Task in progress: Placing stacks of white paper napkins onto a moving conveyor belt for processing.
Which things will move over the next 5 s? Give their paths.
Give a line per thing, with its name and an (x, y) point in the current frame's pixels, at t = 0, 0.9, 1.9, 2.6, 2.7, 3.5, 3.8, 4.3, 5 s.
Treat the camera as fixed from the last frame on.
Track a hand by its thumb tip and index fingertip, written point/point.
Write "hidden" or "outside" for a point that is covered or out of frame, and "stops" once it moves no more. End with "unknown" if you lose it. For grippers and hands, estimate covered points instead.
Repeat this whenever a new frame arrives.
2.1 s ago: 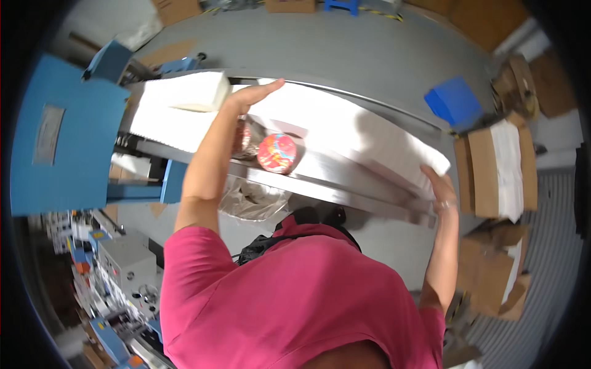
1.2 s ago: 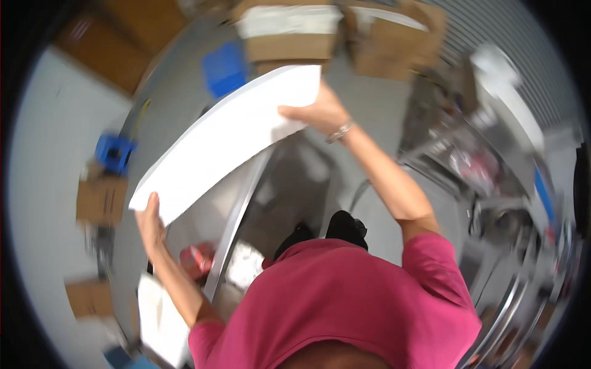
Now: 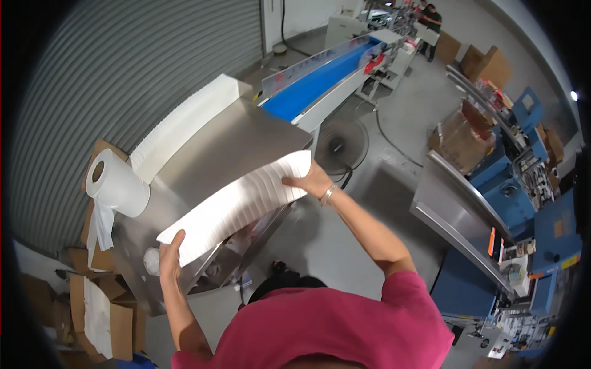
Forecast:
long row of white napkins: (235, 203) (223, 182) (227, 177) (232, 175) (232, 176) (231, 178) (232, 193) stops
small white napkin stack: hidden hidden (268, 106) (291, 69) (291, 69) (291, 69) (291, 69) (291, 69) hidden
small white napkin stack: hidden hidden hidden hidden hidden (262, 79) (272, 80) (297, 28) (297, 28)
small white napkin stack: hidden hidden hidden hidden hidden hidden hidden (269, 104) (313, 43)
left hand: (182, 232)/(180, 227) (165, 229)/(172, 235) (172, 230)/(169, 241) (167, 235)/(169, 245) (168, 236)/(170, 245) unknown
right hand: (286, 180)/(294, 157) (259, 148)/(264, 140) (272, 124)/(270, 126) (265, 115)/(268, 128) (267, 116)/(268, 126) (268, 121)/(270, 129) (282, 110)/(280, 119) (279, 134)/(279, 132) (272, 122)/(274, 129)

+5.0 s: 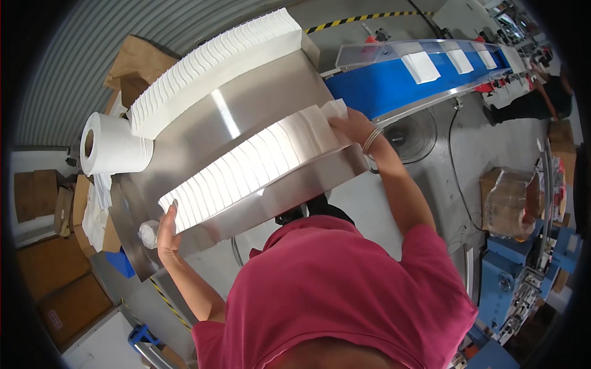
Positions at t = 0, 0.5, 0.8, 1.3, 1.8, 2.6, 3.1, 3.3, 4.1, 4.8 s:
long row of white napkins: (248, 165) (254, 162) (250, 164) (258, 159) (261, 159) (267, 154) (261, 157) (266, 153) (270, 152) (270, 148)
small white napkin stack: (334, 111) (392, 73) (392, 73) (392, 73) (392, 73) (392, 73) hidden hidden hidden hidden
small white napkin stack: hidden hidden (332, 111) (472, 57) (472, 57) (472, 57) (472, 57) (472, 57) hidden hidden
small white napkin stack: hidden hidden hidden hidden (356, 89) (457, 59) (457, 59) (457, 59) (457, 59) hidden
small white napkin stack: hidden hidden hidden hidden hidden hidden (334, 110) (351, 90) (468, 60) (468, 60)
small white napkin stack: hidden hidden hidden hidden hidden hidden hidden hidden (354, 87) (489, 58)
left hand: (169, 206)/(176, 201) (174, 203)/(179, 197) (174, 205)/(178, 199) (179, 198)/(185, 192) (184, 197)/(188, 189) (192, 190)/(196, 183) (195, 187)/(197, 182) (198, 186)/(201, 180) (208, 183)/(209, 177) (215, 178)/(214, 172)
right hand: (332, 112)/(331, 116) (320, 114)/(322, 118) (327, 118)/(332, 119) (322, 112)/(319, 116) (359, 102)/(354, 102) (350, 96)/(342, 107) (327, 115)/(329, 115) (361, 90)/(354, 100) (362, 89)/(356, 96) (362, 90)/(354, 93)

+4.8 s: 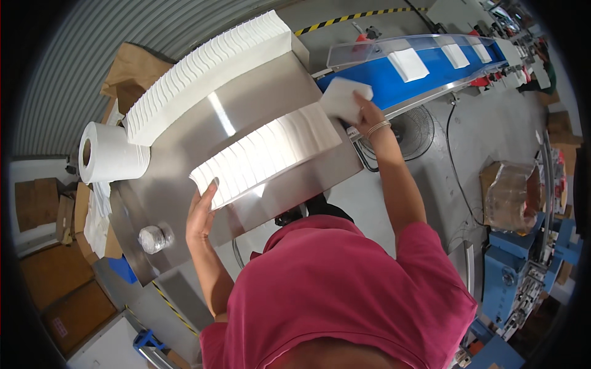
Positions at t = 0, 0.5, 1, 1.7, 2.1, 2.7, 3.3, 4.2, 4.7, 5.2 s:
long row of white napkins: (265, 152) (271, 149) (273, 146) (280, 143) (275, 147) (286, 140) (285, 139) (291, 137) (292, 137) (285, 137)
small white napkin stack: (344, 99) (463, 53) (463, 53) (463, 53) (463, 53) (463, 53) hidden hidden hidden hidden
small white napkin stack: hidden hidden hidden hidden (336, 110) (463, 50) stops
left hand: (212, 184)/(211, 178) (217, 179)/(215, 173) (229, 174)/(223, 168) (238, 168)/(230, 166) (239, 168)/(230, 166) (249, 162)/(238, 161) (255, 159)/(243, 158) (267, 154)/(252, 153) (271, 151)/(246, 158) (272, 150)/(245, 159)
right hand: (355, 89)/(347, 93) (319, 110)/(321, 113) (320, 105)/(317, 113) (324, 104)/(326, 108) (331, 118)/(337, 109) (322, 102)/(324, 108) (318, 104)/(318, 113) (318, 103)/(320, 109) (343, 93)/(334, 102) (325, 119)/(334, 114)

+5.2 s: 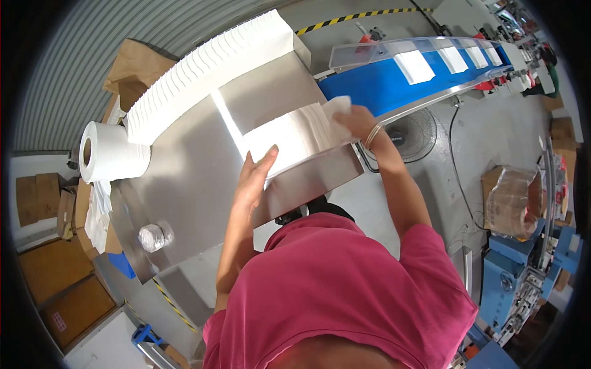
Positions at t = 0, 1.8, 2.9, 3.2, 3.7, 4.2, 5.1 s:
long row of white napkins: (289, 137) (299, 135) (303, 127) (293, 133) (301, 126) (286, 127) (326, 117)
small white napkin stack: (337, 111) (491, 56) (491, 56) (491, 56) (491, 56) hidden hidden
small white napkin stack: hidden (354, 82) (457, 60) stops
small white napkin stack: hidden hidden hidden (322, 115) (369, 77) stops
small white napkin stack: hidden hidden hidden hidden hidden (308, 117) (428, 68)
left hand: (276, 150)/(248, 158) (288, 141)/(263, 147) (302, 130)/(283, 135) (294, 133)/(280, 138) (304, 131)/(294, 127) (308, 132)/(287, 124) (335, 137)/(335, 113)
right hand: (331, 119)/(339, 115) (353, 91)/(346, 99) (305, 109)/(313, 108) (319, 122)/(330, 118) (304, 115)/(307, 117) (313, 141)/(315, 129) (351, 98)/(335, 117)

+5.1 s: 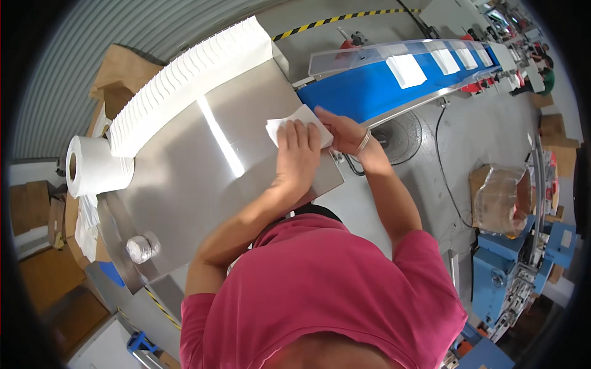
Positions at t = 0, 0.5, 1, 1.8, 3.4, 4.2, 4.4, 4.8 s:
left hand: (309, 148)/(308, 123) (293, 162)/(286, 144) (276, 202)/(265, 182) (186, 306)/(184, 302) outside outside outside outside
right hand: (324, 107)/(310, 126) (399, 89)/(402, 80) (290, 63)/(294, 49) (157, 318)/(150, 315) (116, 328)/(118, 329) (153, 368)/outside outside outside

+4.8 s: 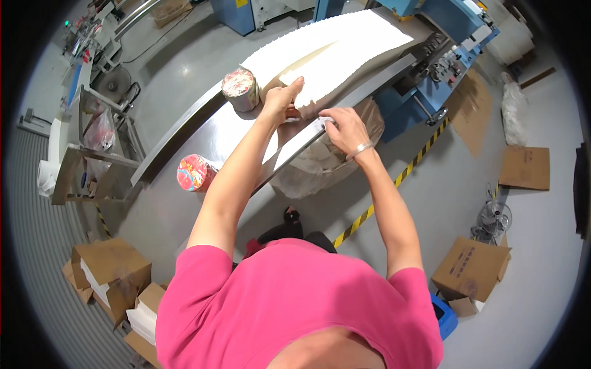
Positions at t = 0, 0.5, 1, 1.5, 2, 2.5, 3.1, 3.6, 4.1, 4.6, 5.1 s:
red printed can: (197, 173) (197, 173) (197, 173) (240, 145) (291, 97) (293, 102) (289, 95) (284, 101) stops
silver can with patterned lid: (241, 89) (241, 89) (241, 89) (241, 89) (241, 89) (241, 89) (241, 89) (239, 124) (244, 167) stops
long row of white napkins: (300, 42) (300, 42) (300, 42) (300, 42) (300, 42) (300, 42) (300, 42) (308, 47) (302, 52) stops
long row of white napkins: (344, 63) (342, 62) (351, 54) stops
left hand: (301, 78)/(298, 93) (282, 95)/(287, 101) (281, 79)/(276, 88) (245, 133)/(213, 142) (302, 101)/(282, 81) (304, 108)/(290, 94) (289, 102)/(277, 88) (248, 127)/(228, 103) (243, 75)/(242, 87) (256, 74)/(250, 79) (247, 75)/(246, 83)
right hand: (330, 122)/(326, 114) (320, 114)/(311, 106) (306, 121)/(299, 101) (304, 125)/(296, 102) (321, 95)/(311, 79) (322, 91)/(312, 73) (319, 82)/(315, 77) (256, 93)/(252, 85) (294, 53)/(292, 43) (363, 18)/(362, 18) (366, 18)/(365, 19)

